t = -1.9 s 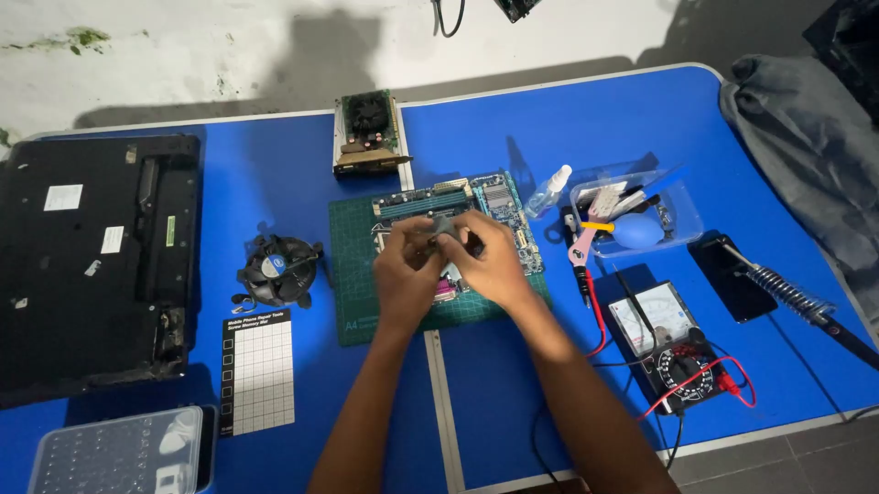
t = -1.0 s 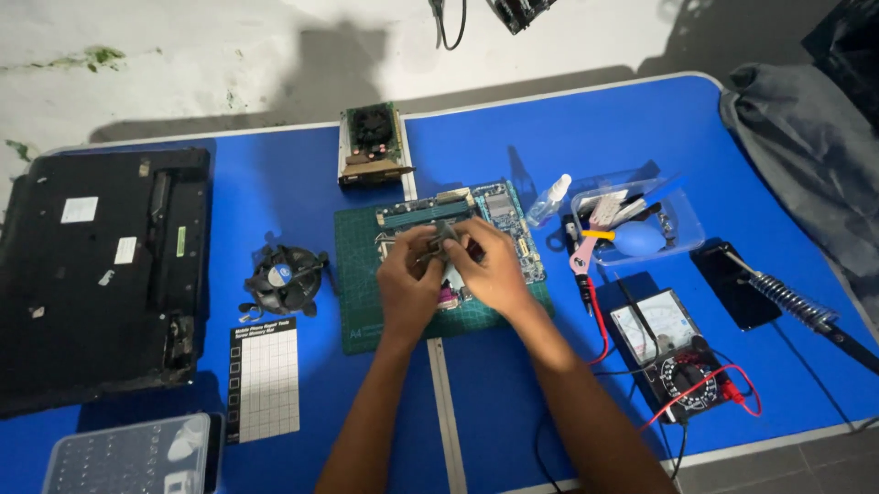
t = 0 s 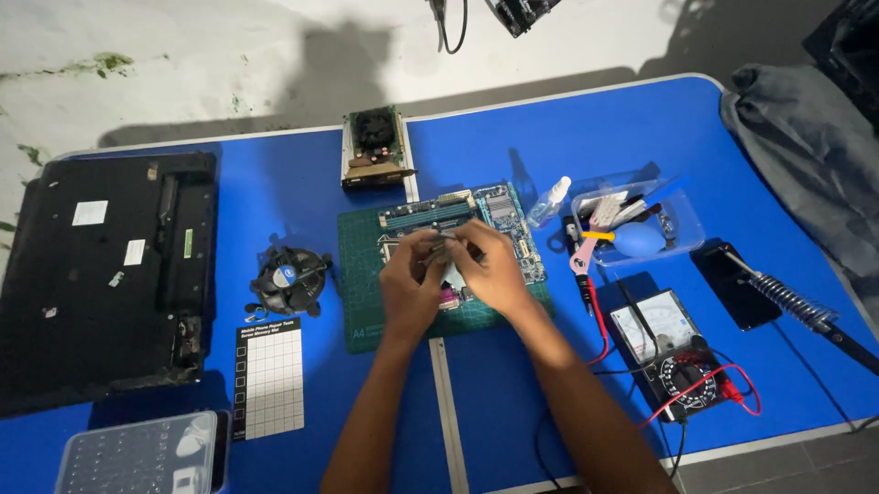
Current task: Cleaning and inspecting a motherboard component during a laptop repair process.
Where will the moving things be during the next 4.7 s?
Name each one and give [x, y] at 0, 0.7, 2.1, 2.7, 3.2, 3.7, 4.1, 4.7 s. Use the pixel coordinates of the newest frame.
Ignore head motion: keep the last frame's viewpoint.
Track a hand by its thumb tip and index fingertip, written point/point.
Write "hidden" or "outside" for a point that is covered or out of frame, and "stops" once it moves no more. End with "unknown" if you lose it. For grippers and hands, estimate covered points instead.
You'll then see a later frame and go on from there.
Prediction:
left hand: [444, 255]/[436, 229] [443, 257]/[435, 233] [448, 262]/[424, 225] [445, 259]/[417, 225] [443, 259]/[417, 228] [447, 261]/[425, 226] [443, 260]/[425, 228] [449, 260]/[431, 230]

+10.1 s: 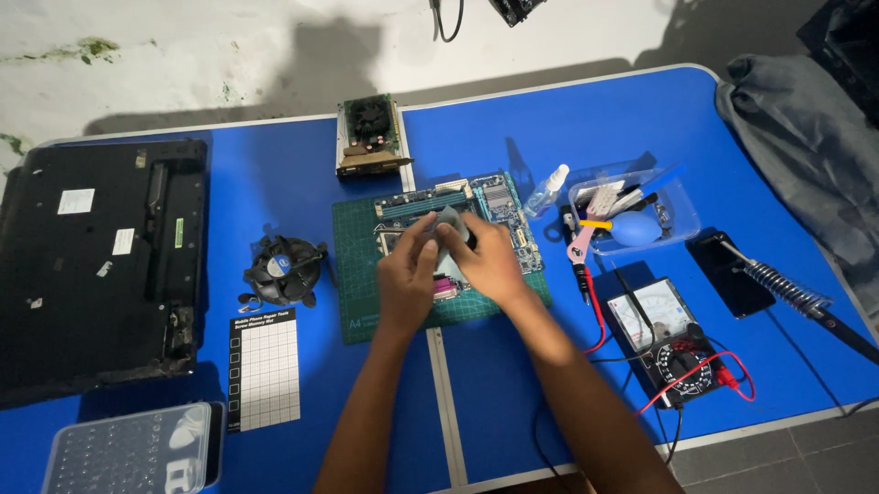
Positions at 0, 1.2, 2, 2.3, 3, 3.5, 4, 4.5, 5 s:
left hand: [432, 242]/[435, 214] [429, 242]/[439, 220] [430, 242]/[436, 219] [433, 239]/[438, 219] [432, 240]/[441, 234] stops
right hand: [435, 230]/[450, 246] [441, 231]/[437, 223] [450, 224]/[438, 230] [446, 229]/[437, 235] [455, 231]/[438, 229] [448, 237]/[431, 225] [447, 232]/[435, 224] [456, 228]/[434, 227] [439, 240]/[433, 228]

